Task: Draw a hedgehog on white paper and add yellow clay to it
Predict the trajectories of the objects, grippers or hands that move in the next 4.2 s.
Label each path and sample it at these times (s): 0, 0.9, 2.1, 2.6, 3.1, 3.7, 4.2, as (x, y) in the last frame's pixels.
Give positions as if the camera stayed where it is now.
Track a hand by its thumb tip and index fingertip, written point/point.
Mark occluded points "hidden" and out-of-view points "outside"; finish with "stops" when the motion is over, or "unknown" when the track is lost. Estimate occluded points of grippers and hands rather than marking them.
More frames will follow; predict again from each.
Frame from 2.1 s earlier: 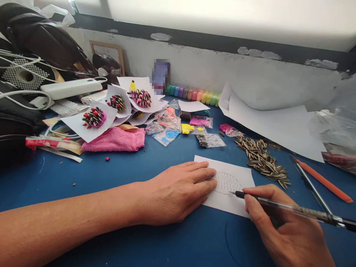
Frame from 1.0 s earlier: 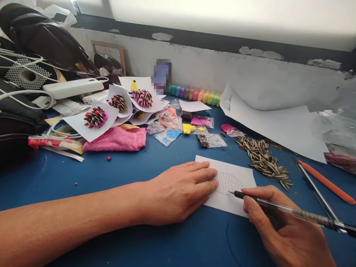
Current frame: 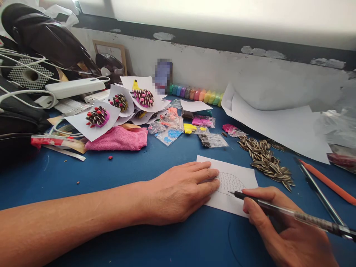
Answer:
black and clear pen: (294, 214) (292, 212) (291, 210) (289, 210) (287, 211) (287, 211) (290, 209)
left hand: (212, 198)/(219, 190) (213, 197)/(219, 191) (213, 199)/(215, 193) (212, 198)/(213, 193) (213, 199)/(213, 193) (213, 199)/(215, 194) (209, 199)/(211, 190)
right hand: (245, 200)/(242, 198) (242, 198)/(240, 198) (239, 195)/(238, 195) (238, 195)/(237, 195) (237, 196)/(235, 196) (238, 198)/(235, 197) (239, 195)/(238, 195)

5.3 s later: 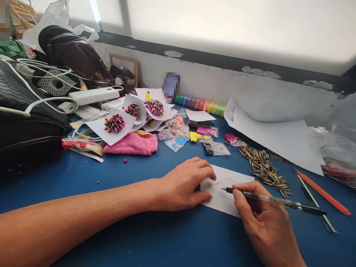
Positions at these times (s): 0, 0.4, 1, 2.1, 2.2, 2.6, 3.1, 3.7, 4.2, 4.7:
black and clear pen: (274, 200) (271, 199) (270, 198) (270, 198) (269, 198) (300, 199) (341, 203) (330, 211) (300, 220) (297, 219)
left hand: (209, 197)/(214, 184) (211, 199)/(212, 186) (210, 198)/(209, 189) (209, 198)/(213, 184) (209, 198)/(212, 184) (208, 198)/(214, 185) (205, 171)/(212, 171) (214, 192)/(220, 175) (216, 213)/(224, 182) (216, 212)/(224, 182)
right hand: (233, 189)/(231, 194) (233, 189)/(232, 194) (231, 188)/(231, 192) (231, 188)/(230, 192) (230, 189)/(229, 192) (252, 186)/(252, 191) (282, 186)/(272, 189) (265, 197)/(259, 202) (253, 198)/(252, 215) (247, 200)/(246, 212)

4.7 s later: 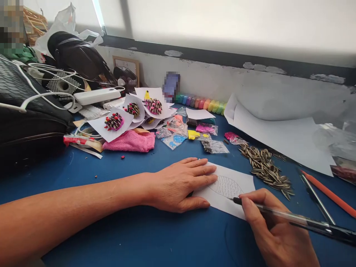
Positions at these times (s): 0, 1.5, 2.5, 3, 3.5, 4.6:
black and clear pen: (294, 219) (287, 221) (288, 219) (287, 219) (288, 217) (297, 217)
right hand: (241, 198)/(241, 210) (237, 199)/(236, 209) (238, 198)/(238, 209) (239, 199)/(239, 212) (239, 197)/(238, 208) (249, 199)/(250, 213)

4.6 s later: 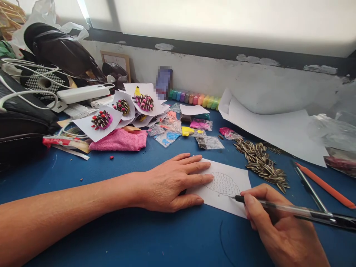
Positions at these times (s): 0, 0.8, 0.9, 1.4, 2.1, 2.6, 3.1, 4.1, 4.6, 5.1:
black and clear pen: (294, 211) (294, 212) (294, 212) (293, 211) (293, 210) (293, 210) (294, 209) (338, 216) (310, 205) (307, 203)
right hand: (245, 195)/(246, 209) (246, 193)/(248, 210) (246, 193)/(247, 211) (245, 193)/(248, 212) (246, 193)/(248, 212) (246, 193)/(248, 211) (246, 193)/(248, 212) (270, 187)/(264, 201) (263, 189)/(263, 208) (262, 188)/(262, 208)

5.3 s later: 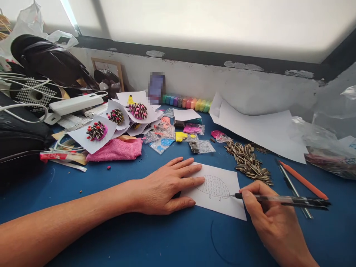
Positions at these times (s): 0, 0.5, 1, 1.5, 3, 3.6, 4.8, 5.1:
black and clear pen: (281, 200) (280, 200) (281, 199) (280, 200) (288, 198) (255, 215) (241, 219) (247, 214)
black pen cap: hidden hidden hidden hidden hidden hidden (168, 140) (177, 136)
left hand: (195, 206)/(206, 181) (195, 207)/(206, 180) (195, 207)/(207, 181) (195, 207)/(206, 181) (194, 207)/(204, 176) (212, 190)/(206, 207) (163, 147)/(160, 152) (168, 144)/(159, 154)
right hand: (243, 188)/(244, 204) (242, 189)/(244, 206) (243, 187)/(246, 206) (243, 189)/(244, 205) (246, 188)/(247, 204) (239, 195)/(231, 176) (226, 203)/(217, 186) (228, 201)/(221, 184)

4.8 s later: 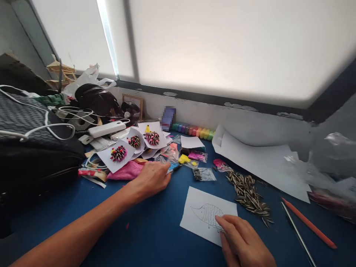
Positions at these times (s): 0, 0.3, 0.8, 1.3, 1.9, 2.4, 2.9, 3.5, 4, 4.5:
black and clear pen: (233, 248) (238, 244) (252, 233) (274, 229) (269, 228) (269, 228) (269, 228) (269, 228) (269, 228) hidden
white paper with hedgehog drawing: (209, 216) (209, 216) (209, 216) (216, 220) (211, 221) stops
small bag of yellow clay: (187, 161) (187, 161) (187, 161) (187, 161) (187, 161) (189, 164) (209, 187) (214, 212) (215, 215) (227, 204)
black pen cap: (175, 167) (182, 165) (250, 203) (263, 212) stops
left hand: (170, 172)/(167, 175) (174, 169)/(166, 178) (236, 229)/(223, 237) (209, 226)/(216, 203) (193, 184)/(200, 180) (185, 169)/(191, 167) (210, 173)/(211, 185) (227, 207)/(219, 213) (227, 213)/(221, 221) (226, 204)/(223, 186)
right hand: (222, 233)/(215, 215) (224, 232)/(219, 213) (249, 210)/(243, 227) (265, 220)/(276, 239) (243, 228)/(231, 210) (235, 231)/(223, 209) (242, 215)/(231, 204) (231, 216)/(227, 237) (231, 218)/(227, 242) unknown

